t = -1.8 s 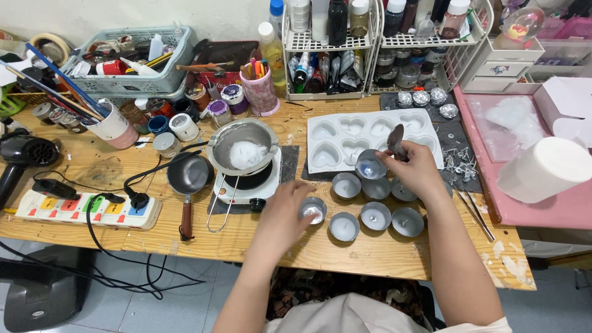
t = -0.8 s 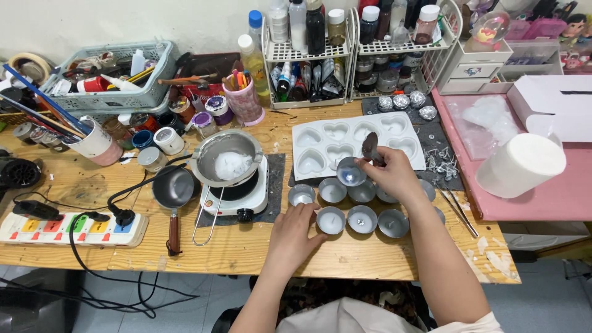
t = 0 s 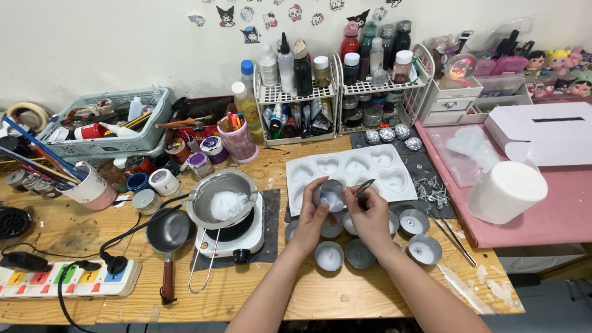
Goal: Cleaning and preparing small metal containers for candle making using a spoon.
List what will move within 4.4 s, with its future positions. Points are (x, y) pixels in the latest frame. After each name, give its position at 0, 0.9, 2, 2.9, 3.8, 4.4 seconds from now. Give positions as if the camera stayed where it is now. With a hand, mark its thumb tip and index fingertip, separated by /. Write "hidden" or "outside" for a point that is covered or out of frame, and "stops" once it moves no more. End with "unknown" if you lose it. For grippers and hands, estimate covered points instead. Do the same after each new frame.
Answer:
metal spoon: (364, 188) (304, 192) (316, 211) (308, 204) (319, 220) (319, 216)
small metal cup with wax residue: (330, 196) (302, 197) (317, 213) (309, 208) (320, 221) (318, 220)
left hand: (327, 204)/(326, 181) (282, 193)/(294, 189) (306, 197)/(322, 204) (286, 197)/(304, 197) (307, 199)/(326, 203) (305, 203)/(323, 210)
right hand: (346, 192)/(346, 194) (327, 198)/(325, 193) (334, 206)/(333, 204) (330, 204)/(327, 201) (340, 210)/(343, 210) (341, 218)/(342, 218)

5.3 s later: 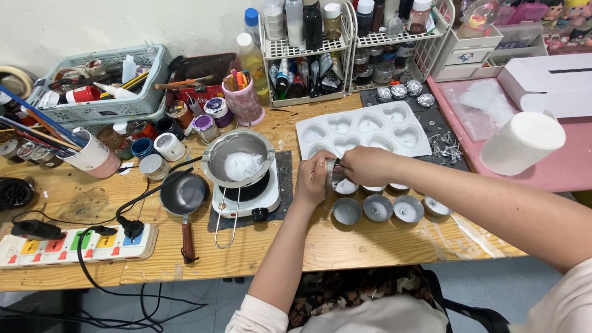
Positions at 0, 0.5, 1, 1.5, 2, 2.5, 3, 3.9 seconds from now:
metal spoon: (338, 169) (334, 169) (328, 165) (265, 145) (279, 161) (323, 176) (366, 157) (358, 155)
small metal cup with wax residue: (333, 172) (329, 170) (324, 165) (323, 164) (322, 160) (321, 156) (310, 150) (352, 150)
left hand: (323, 157)/(334, 160) (317, 156)/(332, 159) (307, 151)/(327, 155) (300, 152)/(325, 157) (312, 150)/(323, 150) (302, 146)/(322, 143) (288, 144)/(312, 143) (339, 154)/(350, 140)
right hand: (343, 171)/(353, 175) (330, 171)/(351, 189) (329, 160)/(350, 179) (261, 143)/(293, 152) (287, 164)/(296, 143) (327, 176)/(318, 136) (370, 161)/(366, 146) (360, 162)/(359, 134)

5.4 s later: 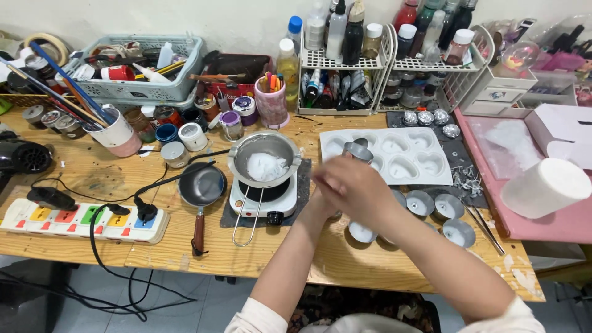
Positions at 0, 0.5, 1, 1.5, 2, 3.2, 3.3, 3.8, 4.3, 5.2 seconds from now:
metal spoon: (360, 144) (365, 171) (371, 160) (401, 144) (412, 146) (383, 165) (372, 171) (347, 177) (355, 178) (358, 176)
small metal cup with wax residue: (357, 154) (348, 155) (351, 155) (354, 163) (353, 171) (353, 167) (351, 169) (342, 178) (350, 180) (352, 177)
left hand: (336, 165)/(349, 163) (335, 149)/(357, 148) (333, 151)/(355, 150) (338, 157)/(362, 159) (333, 157)/(364, 167) (335, 154)/(356, 154) (333, 152)/(355, 154) (324, 163)/(344, 164) (341, 162)/(357, 173) (338, 160)/(355, 166)
right hand: (318, 188)/(314, 175) (378, 153)/(376, 134) (382, 175)/(383, 165) (428, 158)/(418, 151) (414, 169)/(400, 163) (392, 170)/(400, 171) (385, 173)/(394, 176) (371, 182)/(368, 179) (379, 183)/(379, 179) (379, 184)/(374, 177)

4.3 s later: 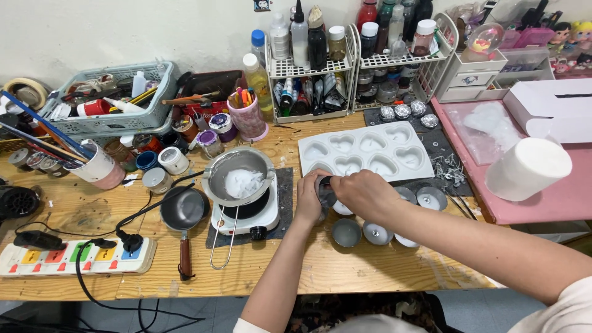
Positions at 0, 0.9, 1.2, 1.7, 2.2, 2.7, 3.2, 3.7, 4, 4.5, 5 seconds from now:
metal spoon: (327, 188) (329, 185) (329, 186) (327, 180) (324, 180) (329, 179) (336, 184) (348, 190) (358, 198) (352, 195) (278, 152)
small metal cup with wax residue: (325, 190) (325, 186) (327, 188) (323, 182) (324, 183) (330, 182) (333, 186) (337, 185) (338, 184) (337, 183) (334, 181)
left hand: (313, 173)/(330, 181) (308, 172)/(327, 175) (319, 171)/(335, 179) (307, 170)/(327, 170) (315, 169)/(329, 174) (317, 167)/(333, 170) (317, 172)/(334, 178) (321, 170)/(339, 176) (323, 170)/(342, 176) (319, 172)/(335, 173) (308, 165)/(327, 175)
right hand: (351, 189)/(350, 186) (351, 191)/(345, 184) (353, 187)/(352, 185) (344, 188)/(340, 181) (342, 182)/(339, 174) (352, 180)/(353, 176) (351, 191)/(348, 190) (340, 188)/(351, 203) (339, 190)/(350, 204) (339, 186)/(352, 202) (268, 155)/(294, 173)

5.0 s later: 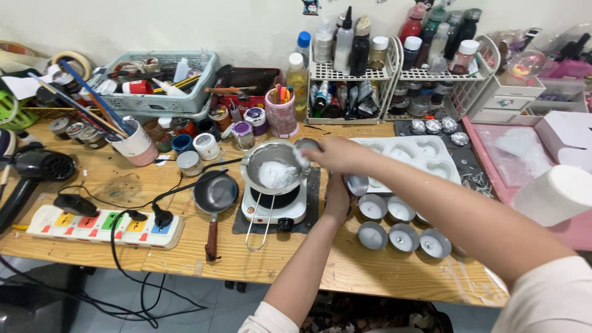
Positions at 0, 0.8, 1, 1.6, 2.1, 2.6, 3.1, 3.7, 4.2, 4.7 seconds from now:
metal spoon: (310, 148) (336, 177) (352, 190) (385, 182) (413, 170) (410, 174) (406, 176) (414, 176) (401, 174) (390, 174)
small metal cup with wax residue: (357, 184) (354, 179) (353, 177) (378, 184) (399, 178) (397, 184) (394, 185) (398, 186) (373, 172) (372, 172)
left hand: (334, 165)/(351, 177) (342, 167)/(352, 174) (339, 165)/(354, 165) (360, 169)/(370, 163) (320, 245)/(313, 232) (310, 239)/(303, 238) (314, 197)/(311, 188) (405, 211)/(395, 160) (386, 190)/(374, 157) (356, 165)/(367, 156)
right hand: (301, 150)/(323, 171) (348, 169)/(335, 140) (369, 182)/(353, 149) (389, 187)/(385, 171) (412, 174)/(410, 168) (409, 181)/(405, 173) (405, 183)/(402, 175) (406, 183)/(401, 178) (412, 178)/(412, 174) (400, 180)/(401, 173)

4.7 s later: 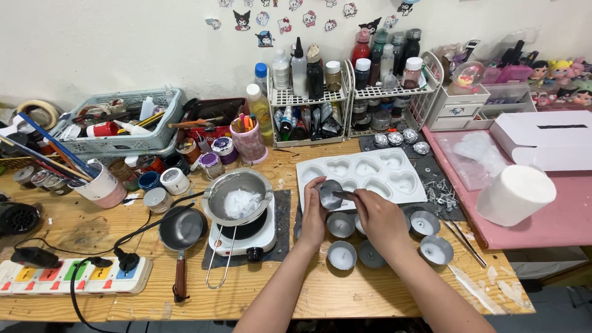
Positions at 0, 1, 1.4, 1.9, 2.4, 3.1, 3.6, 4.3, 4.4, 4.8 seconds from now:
metal spoon: (344, 195) (324, 198) (329, 200) (338, 205) (331, 198) (323, 199) (325, 202) (327, 204) (328, 205) (332, 208)
small metal cup with wax residue: (329, 194) (320, 202) (325, 202) (334, 208) (328, 200) (322, 203) (324, 205) (325, 207) stops
left hand: (312, 190)/(325, 179) (304, 195)/(317, 189) (306, 191)/(322, 191) (315, 191)/(333, 198) (310, 187)/(327, 191) (307, 190)/(325, 195) (312, 190)/(329, 198) (309, 194)/(326, 193) (310, 193)/(328, 195) (309, 196)/(329, 199)
right hand: (354, 200)/(354, 193) (342, 201)/(339, 195) (345, 200)/(342, 195) (357, 200)/(352, 195) (357, 200)/(354, 195) (341, 201)/(342, 198) (342, 203)/(342, 202) (355, 205)/(353, 200) (352, 206)/(350, 203) (348, 215)/(346, 211)

